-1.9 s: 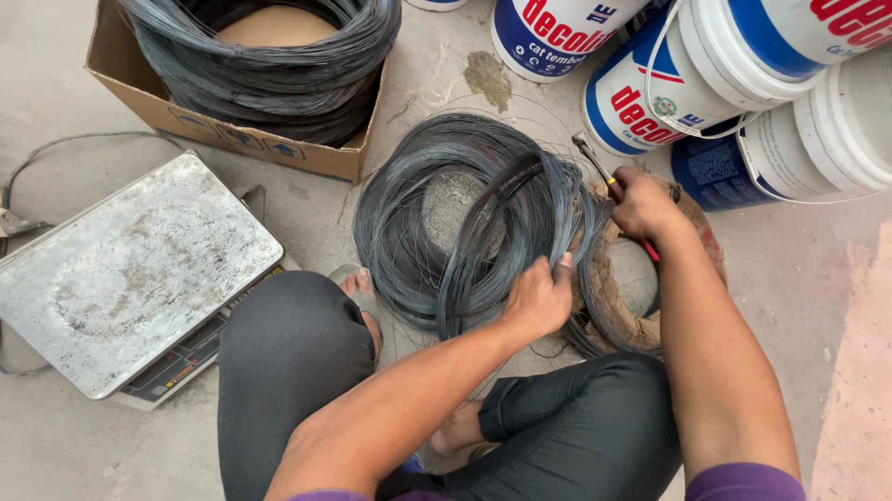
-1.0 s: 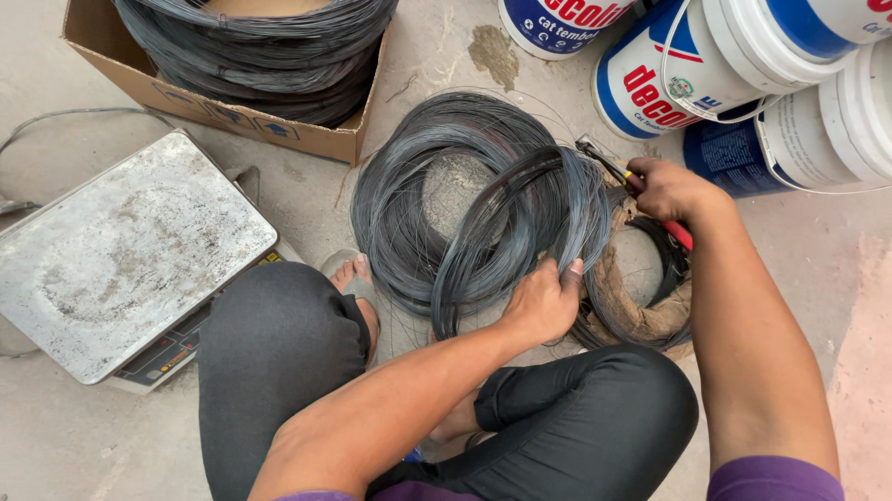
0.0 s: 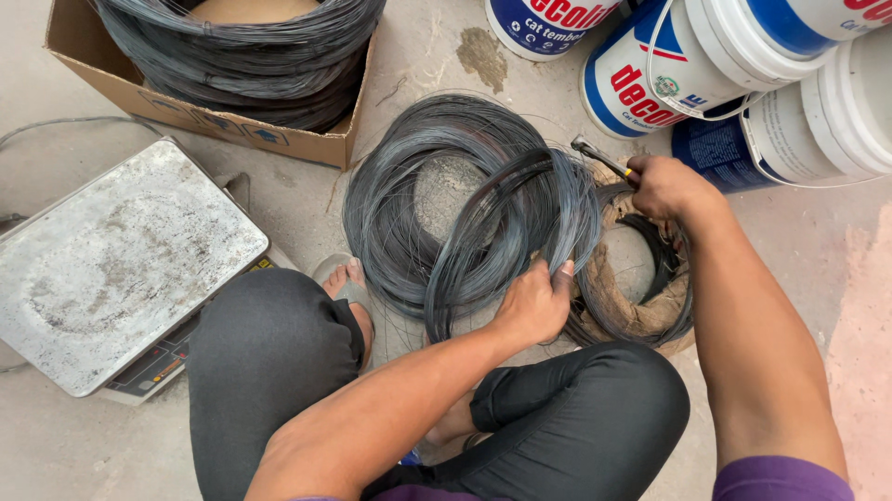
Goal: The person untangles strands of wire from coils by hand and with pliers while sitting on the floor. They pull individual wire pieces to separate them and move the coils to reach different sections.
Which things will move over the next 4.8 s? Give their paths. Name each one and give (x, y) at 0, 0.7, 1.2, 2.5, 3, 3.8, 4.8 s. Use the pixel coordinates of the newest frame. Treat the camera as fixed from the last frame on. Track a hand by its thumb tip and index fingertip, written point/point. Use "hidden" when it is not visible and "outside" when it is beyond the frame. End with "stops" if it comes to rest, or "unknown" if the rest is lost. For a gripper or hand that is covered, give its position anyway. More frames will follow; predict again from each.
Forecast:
loose coil of dark wire: (510, 234) (534, 203) (577, 152) (563, 68) (624, 111) (628, 150) hidden
red-handled pliers: (627, 177) (590, 245) (520, 254) (500, 269) (493, 254) (538, 290) (494, 263)
left hand: (568, 262)/(551, 286) (571, 167)/(562, 215) (598, 109)/(555, 144) (559, 26)/(490, 94) (625, 78)/(555, 128) (723, 152)/(670, 180) (487, 310)/(484, 278)
right hand: (639, 193)/(632, 188) (588, 227)/(585, 232) (528, 244)/(534, 234) (510, 278)/(503, 243) (493, 281)/(508, 247) (551, 304)/(548, 213) unknown

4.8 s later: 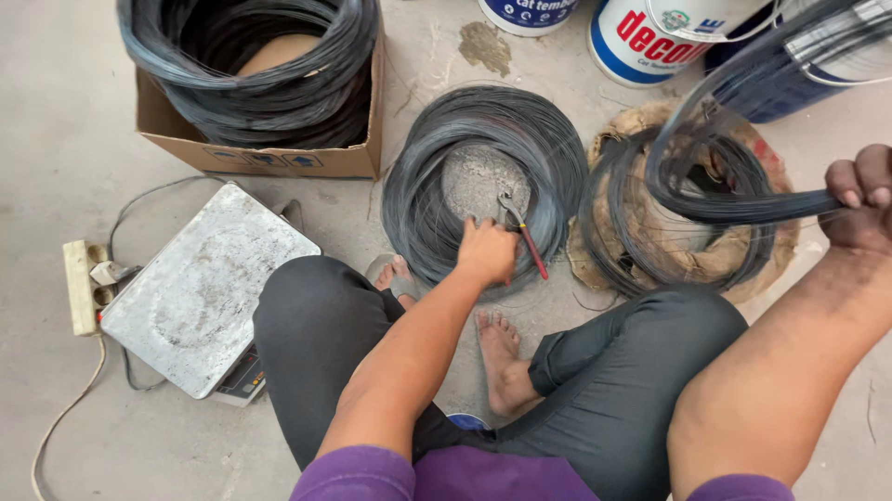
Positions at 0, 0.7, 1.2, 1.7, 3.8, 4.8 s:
loose coil of dark wire: hidden (828, 217) (810, 160) (719, 144) hidden (606, 149)
left hand: (517, 274)/(511, 246) (437, 216)/(437, 170) (727, 346)/(757, 209) (705, 257)/(662, 247) (517, 184)/(515, 144) (606, 123)/(549, 120)

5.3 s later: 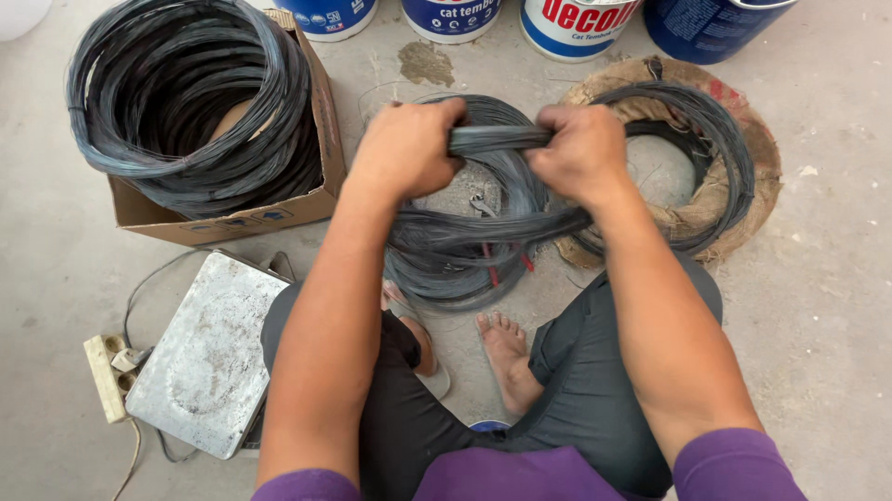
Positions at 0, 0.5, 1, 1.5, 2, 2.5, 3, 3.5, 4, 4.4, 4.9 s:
loose coil of dark wire: (495, 181) (572, 121) (607, 108) (578, 135) (531, 184) (532, 192) (573, 161) (666, 137) (648, 129) (624, 119) (548, 112)
left hand: (470, 163)/(466, 128) (436, 120)/(417, 102) (425, 87)/(403, 86) (503, 125)/(463, 133) (511, 160)/(486, 155) (533, 187)/(509, 173) (488, 196)/(491, 134) (434, 107)/(413, 74) (479, 87)/(462, 90) (481, 161)/(428, 102) (424, 81)/(425, 87)
right hand: (530, 154)/(542, 150) (705, 79)/(751, 122) (783, 52)/(786, 110) (643, 128)/(822, 24) (689, 132)/(810, 13) (556, 177)/(568, 122) (690, 84)/(728, 140) outside/(887, 97) unknown

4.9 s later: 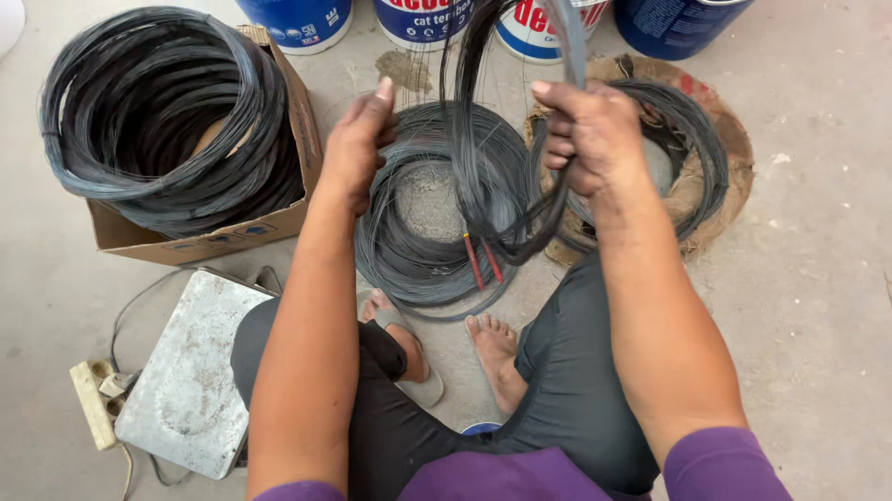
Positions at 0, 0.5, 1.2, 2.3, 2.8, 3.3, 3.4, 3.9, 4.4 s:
loose coil of dark wire: (516, 118) (484, 101) (422, 181) (234, 218) (157, 221) (195, 251) (215, 253) (219, 251) (174, 302)
left hand: (393, 93)/(397, 98) (506, 253)/(487, 179) (415, 128)/(387, 131) (125, 333)/(83, 316) (6, 351)/outside (17, 312)/(39, 332) (56, 314)/(77, 339) (39, 308)/(58, 325) (103, 271)/(114, 295)
right hand: (534, 87)/(567, 104) (479, 88)/(504, 102) (374, 260)/(393, 244) (313, 64)/(353, 94) (265, 74)/(297, 112) (277, 157)/(304, 158) (297, 168)/(318, 164) (317, 159)/(331, 157) (339, 190)/(373, 128)

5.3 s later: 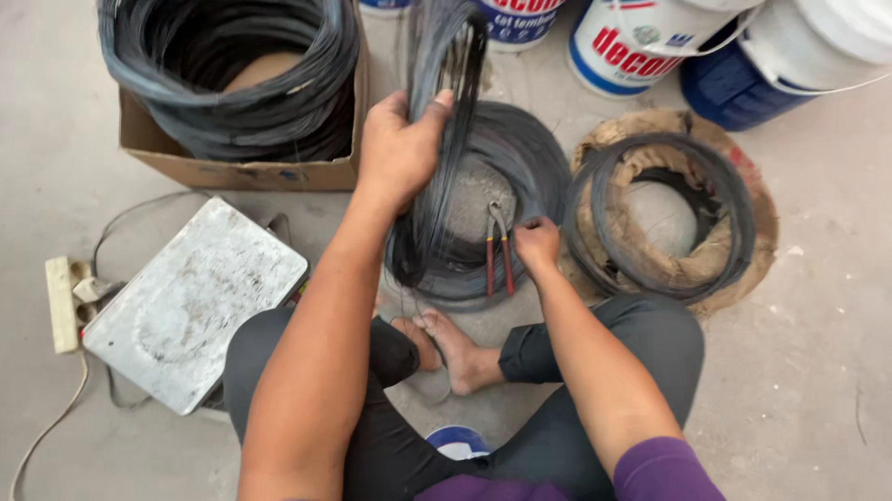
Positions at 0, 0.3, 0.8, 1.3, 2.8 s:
loose coil of dark wire: (439, 139) (427, 133) (393, 129) (351, 124) (349, 100)
red-handled pliers: (498, 246) (498, 246) (489, 247) (486, 244) (540, 197)
right hand: (518, 230)/(524, 234) (494, 267)/(514, 266) (465, 307)/(476, 267) (469, 267)/(498, 255) (522, 218)/(535, 204)

